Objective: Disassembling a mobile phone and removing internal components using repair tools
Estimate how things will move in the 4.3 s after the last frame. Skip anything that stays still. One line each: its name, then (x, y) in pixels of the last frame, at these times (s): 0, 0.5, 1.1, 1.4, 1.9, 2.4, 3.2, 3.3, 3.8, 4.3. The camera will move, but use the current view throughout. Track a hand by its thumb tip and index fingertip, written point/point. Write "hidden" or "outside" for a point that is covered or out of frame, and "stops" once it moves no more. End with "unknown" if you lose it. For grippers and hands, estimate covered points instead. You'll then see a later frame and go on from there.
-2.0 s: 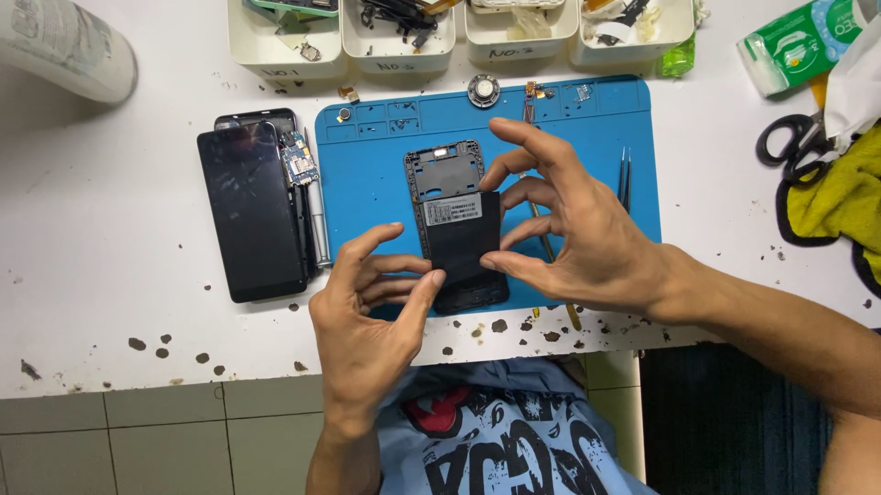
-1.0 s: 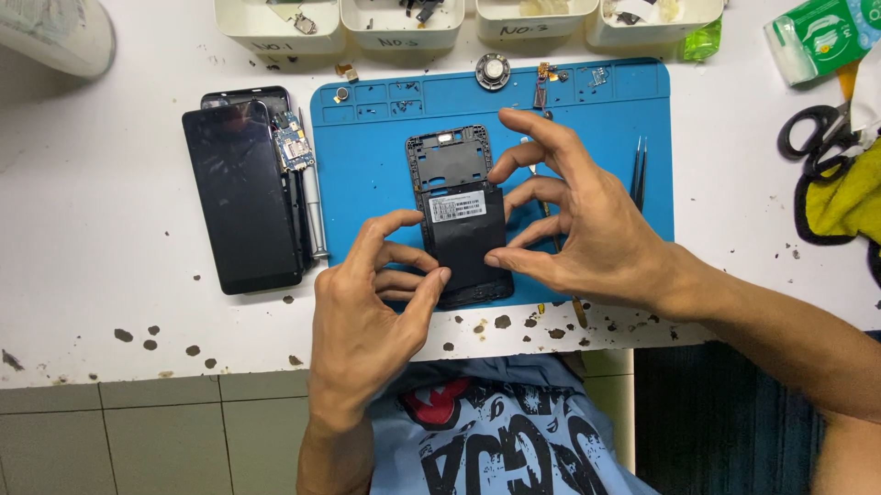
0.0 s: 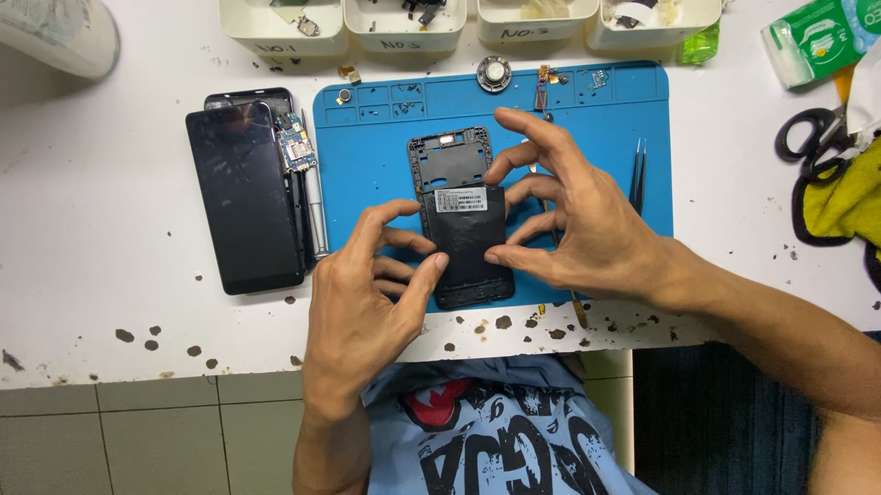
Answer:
left hand: (441, 259)/(419, 209) (449, 248)/(421, 192) (445, 258)/(415, 194) (441, 257)/(411, 192) (447, 267)/(415, 191) (446, 267)/(416, 191) (445, 278)/(456, 259) (434, 289)/(458, 278) (435, 294)/(458, 286) (424, 292)/(468, 279)
right hand: (489, 261)/(500, 115) (493, 265)/(502, 115) (487, 270)/(496, 122) (484, 270)/(493, 125) (482, 269)/(494, 130) (486, 267)/(496, 134) (485, 265)/(496, 135) (483, 265)/(495, 135) (484, 264)/(498, 131) (482, 263)/(504, 124)

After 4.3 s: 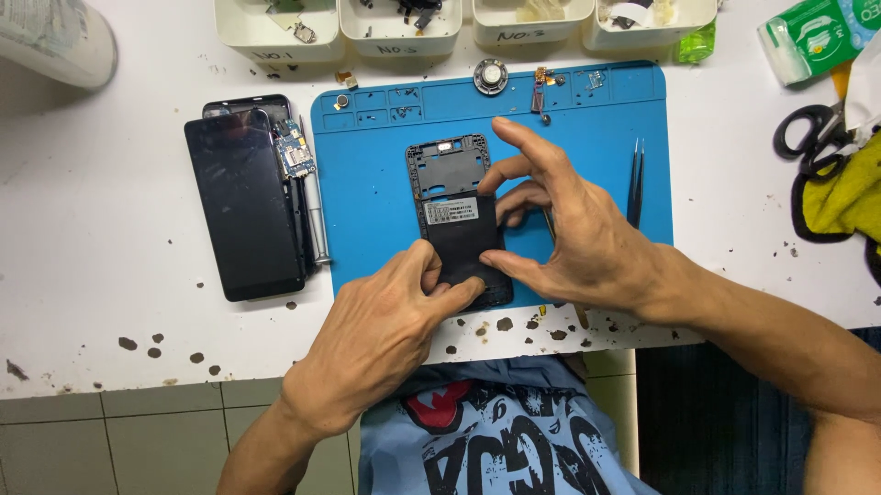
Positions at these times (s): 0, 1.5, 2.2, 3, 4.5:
left hand: (426, 295)/(470, 281) (435, 302)/(435, 263) (452, 309)/(440, 279) (452, 308)/(469, 279) (444, 261)/(447, 190)

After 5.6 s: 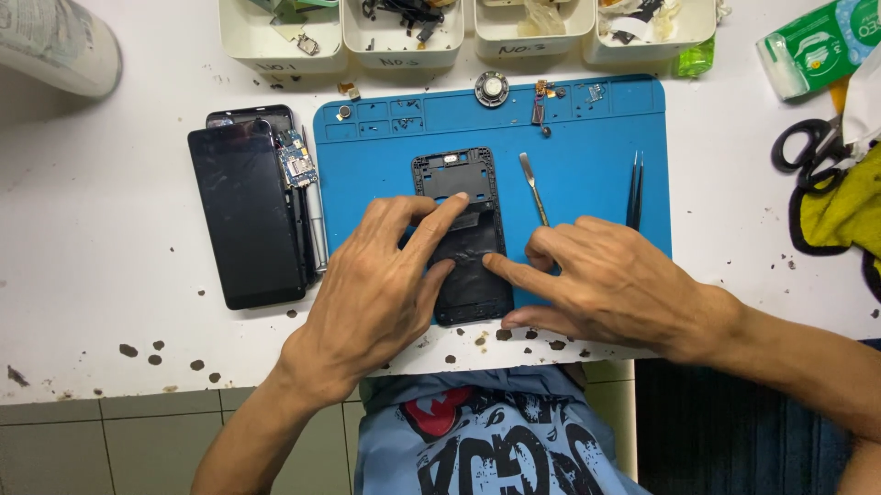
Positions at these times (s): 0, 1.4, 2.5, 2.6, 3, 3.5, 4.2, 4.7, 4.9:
black phone mid-frame: (463, 235) (463, 235) (463, 235) (463, 235) (463, 235) (473, 238) (480, 200) (480, 192) (477, 192)
black adhesive sheet with white label: (467, 256) (469, 253) (469, 253) (469, 253) (469, 253) (469, 253) (467, 226) stops
left hand: (445, 263)/(460, 196) (439, 272)/(437, 224) (444, 271)/(442, 213) (445, 272)/(441, 215) (444, 273)/(424, 222) (454, 291)/(427, 213) (461, 254)/(458, 201) (459, 226)/(465, 211) (479, 226)/(463, 210)
right hand: (507, 328)/(489, 257) (493, 311)/(473, 217) (492, 309)/(473, 204) (493, 308)/(487, 203) (506, 286)/(502, 210) (533, 237)/(513, 168) (500, 244)/(492, 193) (518, 200)/(503, 191) (526, 191)/(505, 195)

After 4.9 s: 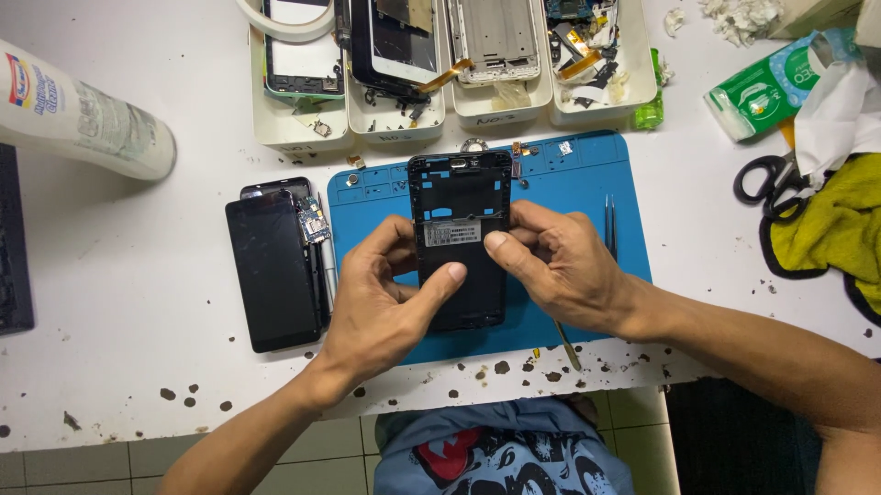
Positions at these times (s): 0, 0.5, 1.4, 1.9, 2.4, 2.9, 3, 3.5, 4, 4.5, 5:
black phone mid-frame: (461, 239) (464, 242) (466, 244) (465, 245) (483, 220) (470, 217) (467, 214) (473, 222) (464, 229) (464, 236) (473, 263)
black adhesive sheet with white label: (461, 264) (466, 265) (471, 266) (469, 268) (485, 244) (472, 240) (468, 236) (473, 246) (467, 251) (462, 255) (462, 278)
left hand: (456, 268)/(443, 256) (454, 248)/(455, 256) (452, 251)/(457, 251) (442, 241)/(451, 233) (410, 199)/(423, 209) (439, 250)/(453, 232) (436, 248)/(449, 231) (442, 258)/(453, 242) (451, 269)/(454, 246) (427, 273)/(448, 226) (424, 268)/(458, 235)
right hand: (500, 236)/(484, 241) (492, 237)/(486, 247) (496, 216)/(488, 248) (497, 229)/(494, 256) (532, 202)/(506, 209) (491, 237)/(471, 203) (487, 240)/(470, 208) (491, 255)/(480, 220) (486, 264)/(469, 220) (519, 213)/(504, 161) (548, 185)/(524, 119)

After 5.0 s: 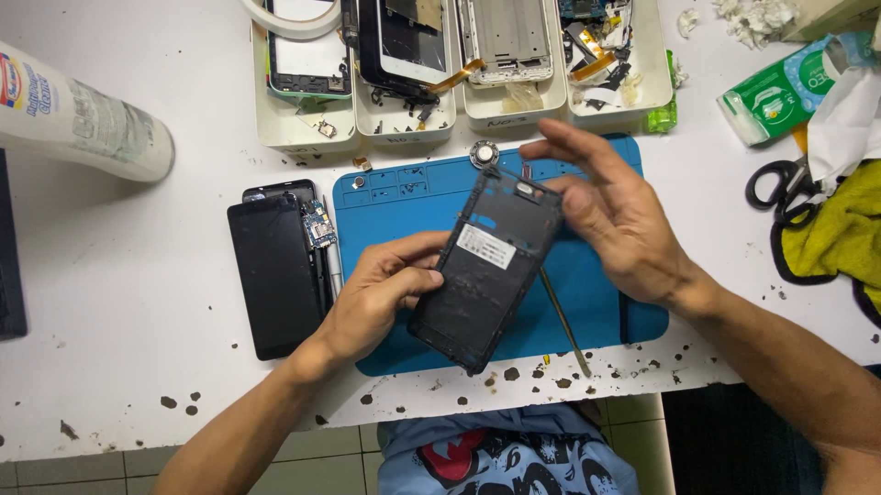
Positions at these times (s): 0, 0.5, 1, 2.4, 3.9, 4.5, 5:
black phone mid-frame: (485, 269) (482, 238) (471, 234) (436, 279) (489, 283) (481, 282) (481, 282)
black adhesive sheet with white label: (475, 286) (464, 248) (452, 237) (422, 273) (472, 282) stops
black tweezers: (624, 313) (624, 313) (624, 313) (624, 313) (582, 291) (510, 289) (490, 281)
left hand: (436, 276)/(470, 241) (351, 196)/(372, 249) (455, 255)/(418, 195) (421, 286)/(418, 215) (450, 337)/(450, 234) (428, 319)/(432, 269) (429, 318)/(429, 268)
right hand: (571, 195)/(543, 125) (548, 201)/(540, 147) (530, 229)/(547, 182) (632, 303)/(631, 263) (541, 304)/(518, 277) (504, 292)/(472, 279) (489, 311)/(459, 275)

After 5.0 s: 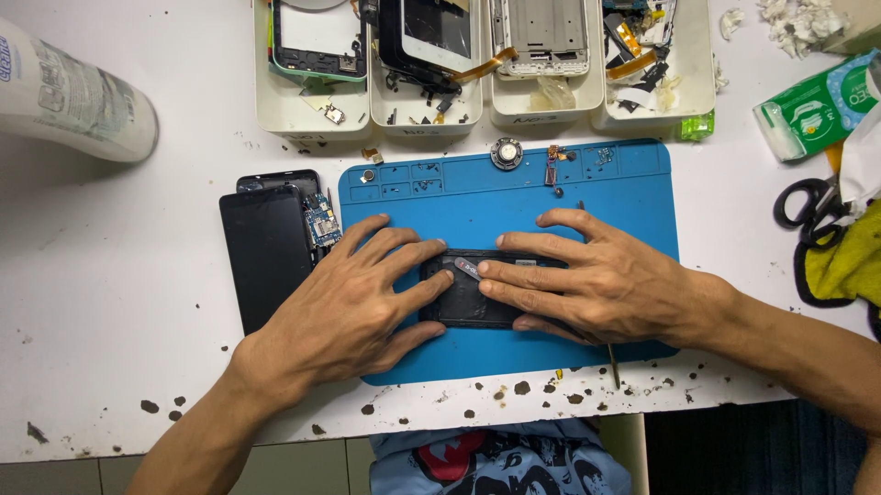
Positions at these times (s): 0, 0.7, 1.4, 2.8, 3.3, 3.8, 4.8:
black tweezers: (523, 300) (534, 285) (524, 285) (635, 246) (632, 246) (624, 246) (624, 246)
left hand: (444, 329)/(447, 275) (440, 331)/(444, 270) (442, 332)/(438, 260) (443, 331)/(464, 274) (444, 331)/(450, 271) (438, 329)/(436, 235) (437, 333)/(438, 232)
right hand: (510, 324)/(481, 286) (537, 324)/(505, 286) (515, 301)/(495, 278) (632, 311)/(620, 236) (612, 326)/(602, 245) (516, 392)/(483, 288) (495, 379)/(466, 272)

